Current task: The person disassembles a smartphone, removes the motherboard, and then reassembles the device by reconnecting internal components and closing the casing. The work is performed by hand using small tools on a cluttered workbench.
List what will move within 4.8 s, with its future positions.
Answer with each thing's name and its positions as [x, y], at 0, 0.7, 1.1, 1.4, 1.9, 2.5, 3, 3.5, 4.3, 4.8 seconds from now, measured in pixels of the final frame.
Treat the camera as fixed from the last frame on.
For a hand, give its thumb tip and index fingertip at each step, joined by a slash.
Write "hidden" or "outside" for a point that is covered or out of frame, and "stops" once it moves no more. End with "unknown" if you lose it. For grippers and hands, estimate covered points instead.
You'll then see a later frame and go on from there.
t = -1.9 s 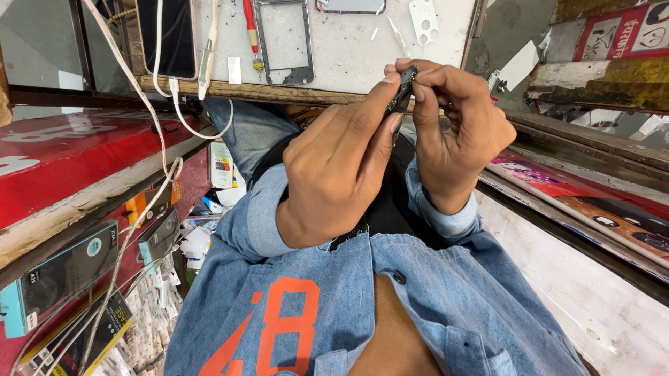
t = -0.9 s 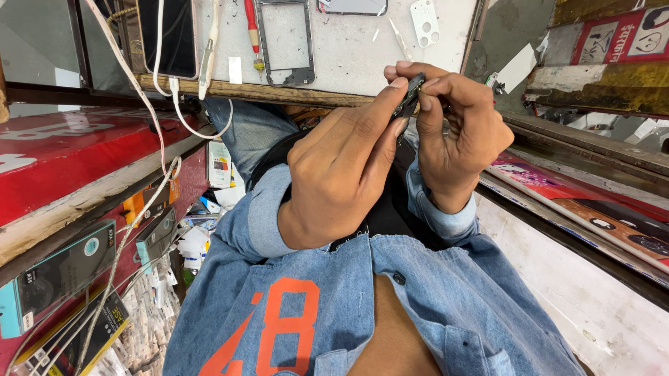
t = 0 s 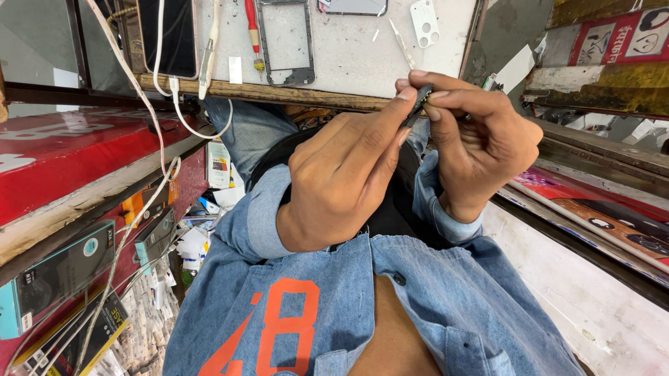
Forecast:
opened smartphone body with battery and circuit boards: [411, 117] [414, 122] [401, 131] [385, 142] [376, 144] [379, 144] [379, 145] [376, 146] [382, 143] [383, 144]
left hand: [405, 128]/[407, 87] [406, 130]/[409, 92] [401, 126]/[407, 87] [398, 118]/[397, 97] [398, 125]/[390, 105] [405, 120]/[399, 102] [408, 125]/[399, 102] [400, 125]/[395, 100] [407, 121]/[385, 86] [406, 120]/[384, 87]
right hand: [433, 92]/[442, 95] [436, 94]/[442, 92] [442, 96]/[458, 88] [430, 114]/[443, 98] [415, 123]/[429, 105] [420, 121]/[429, 98] [420, 125]/[429, 106] [415, 126]/[424, 107] [423, 114]/[432, 95] [425, 116]/[435, 96]

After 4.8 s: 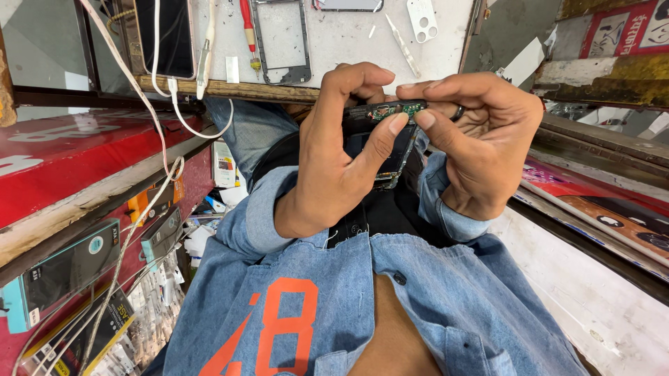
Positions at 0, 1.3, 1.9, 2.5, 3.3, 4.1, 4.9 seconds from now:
opened smartphone body with battery and circuit boards: [380, 142] [367, 134] [365, 134] [358, 130] [340, 87] [379, 73] [347, 63]
phone housing frame with silver rim: [281, 32] [281, 32] [281, 32] [281, 32] [281, 32] [281, 32] [263, 34]
left hand: [402, 117]/[380, 84] [387, 95]/[362, 63] [384, 92]/[357, 62] [372, 78]/[345, 55] [322, 31]/[315, 22] [310, 82]/[294, 63] [296, 80]/[290, 80]
right hand: [423, 113]/[434, 93] [411, 93]/[412, 62] [406, 98]/[411, 60] [391, 103]/[405, 54] [388, 116]/[393, 59] [421, 76]/[419, 61] [385, 69]/[385, 50]

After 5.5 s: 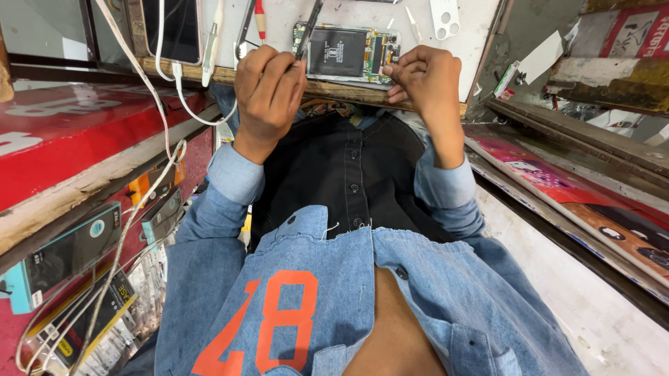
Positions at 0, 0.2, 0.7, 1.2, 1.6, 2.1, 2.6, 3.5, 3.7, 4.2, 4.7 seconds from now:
phone housing frame with silver rim: [280, 23] [274, 16] [369, 22] [476, 10] [476, 10] [445, 23] [443, 31] [454, 67] [462, 72] [460, 73] [453, 42]
left hand: [304, 61]/[297, 64] [299, 57]/[293, 63] [343, 87]/[342, 78] [387, 31]/[385, 21] [380, 33]/[383, 20] [369, 55]/[381, 34] [365, 57]/[378, 50] [364, 68]/[390, 79] [359, 73]/[384, 87] [373, 84]/[378, 88] [365, 76]/[374, 68]
right hand: [384, 62]/[391, 65] [375, 77]/[380, 80] [438, 15]/outside [502, 22]/[505, 14] [497, 24]/[502, 20] [468, 40]/[477, 29] [470, 49]/[474, 42] [488, 84]/[506, 78] [495, 92]/[512, 78] [498, 90]/[513, 76] [488, 63]/[492, 45]

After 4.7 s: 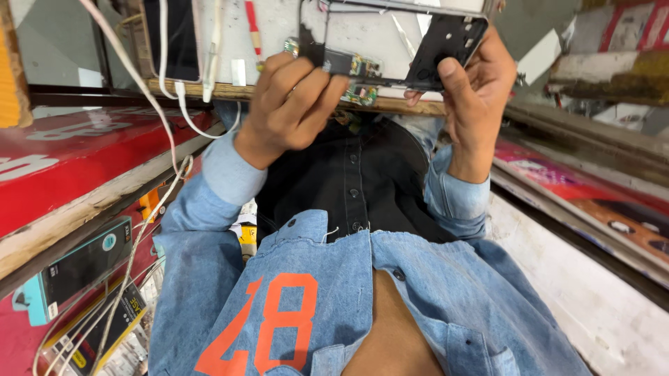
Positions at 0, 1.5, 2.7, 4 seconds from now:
phone housing frame with silver rim: [389, 44] [383, 58] [348, 26] [333, 38]
left hand: [334, 85]/[340, 77] [349, 103]/[358, 88] [321, 89]/[327, 68] [329, 82]/[325, 68]
right hand: [448, 65]/[453, 48] [368, 90]/[375, 73] [359, 65]/[402, 29] [346, 68]/[351, 63]

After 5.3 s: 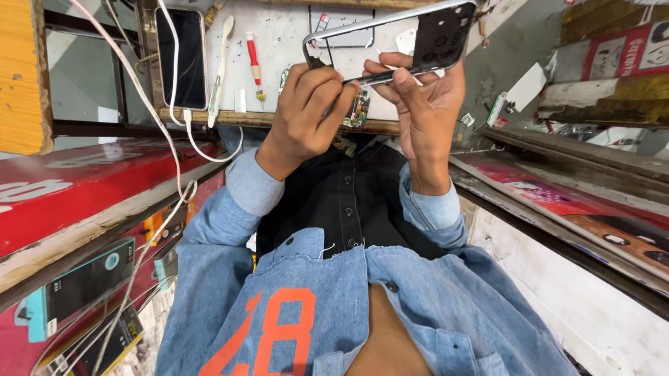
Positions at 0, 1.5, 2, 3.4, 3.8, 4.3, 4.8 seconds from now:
phone housing frame with silver rim: [389, 44] [442, 93] [436, 105] [441, 100] [437, 97] [428, 83] [484, 66]
left hand: [352, 94]/[351, 81] [386, 108]/[393, 110] [379, 101]/[393, 108] [382, 110]/[395, 108] [384, 98]/[395, 99] [364, 72]/[362, 60] [370, 54]/[370, 48]
right hand: [398, 69]/[422, 36] [445, 111]/[461, 94] [436, 110]/[440, 95] [437, 112]/[442, 111] [431, 103]/[433, 105] [442, 97]/[461, 79] [512, 78]/[521, 84]

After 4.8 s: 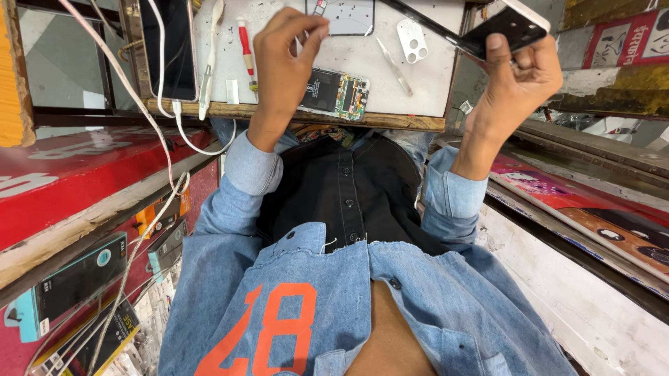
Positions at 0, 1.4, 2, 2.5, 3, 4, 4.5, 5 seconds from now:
phone housing frame with silver rim: [460, 13] [397, 63] [382, 81] [381, 85] [384, 90] [391, 95] [381, 92] [379, 94]
left hand: [328, 29]/[326, 20] [374, 89]/[379, 78] [370, 108]/[370, 92] [376, 120]/[370, 101] [372, 112]/[383, 96] [396, 120]/[398, 119] [377, 120]/[383, 115] [382, 118]/[395, 115]
right hand: [497, 20]/[509, 24] [442, 77]/[461, 71] [431, 91]/[450, 80] [438, 95]/[450, 80] [445, 98]/[454, 88] [459, 110]/[468, 95] [437, 107]/[458, 104] [432, 108]/[453, 102]

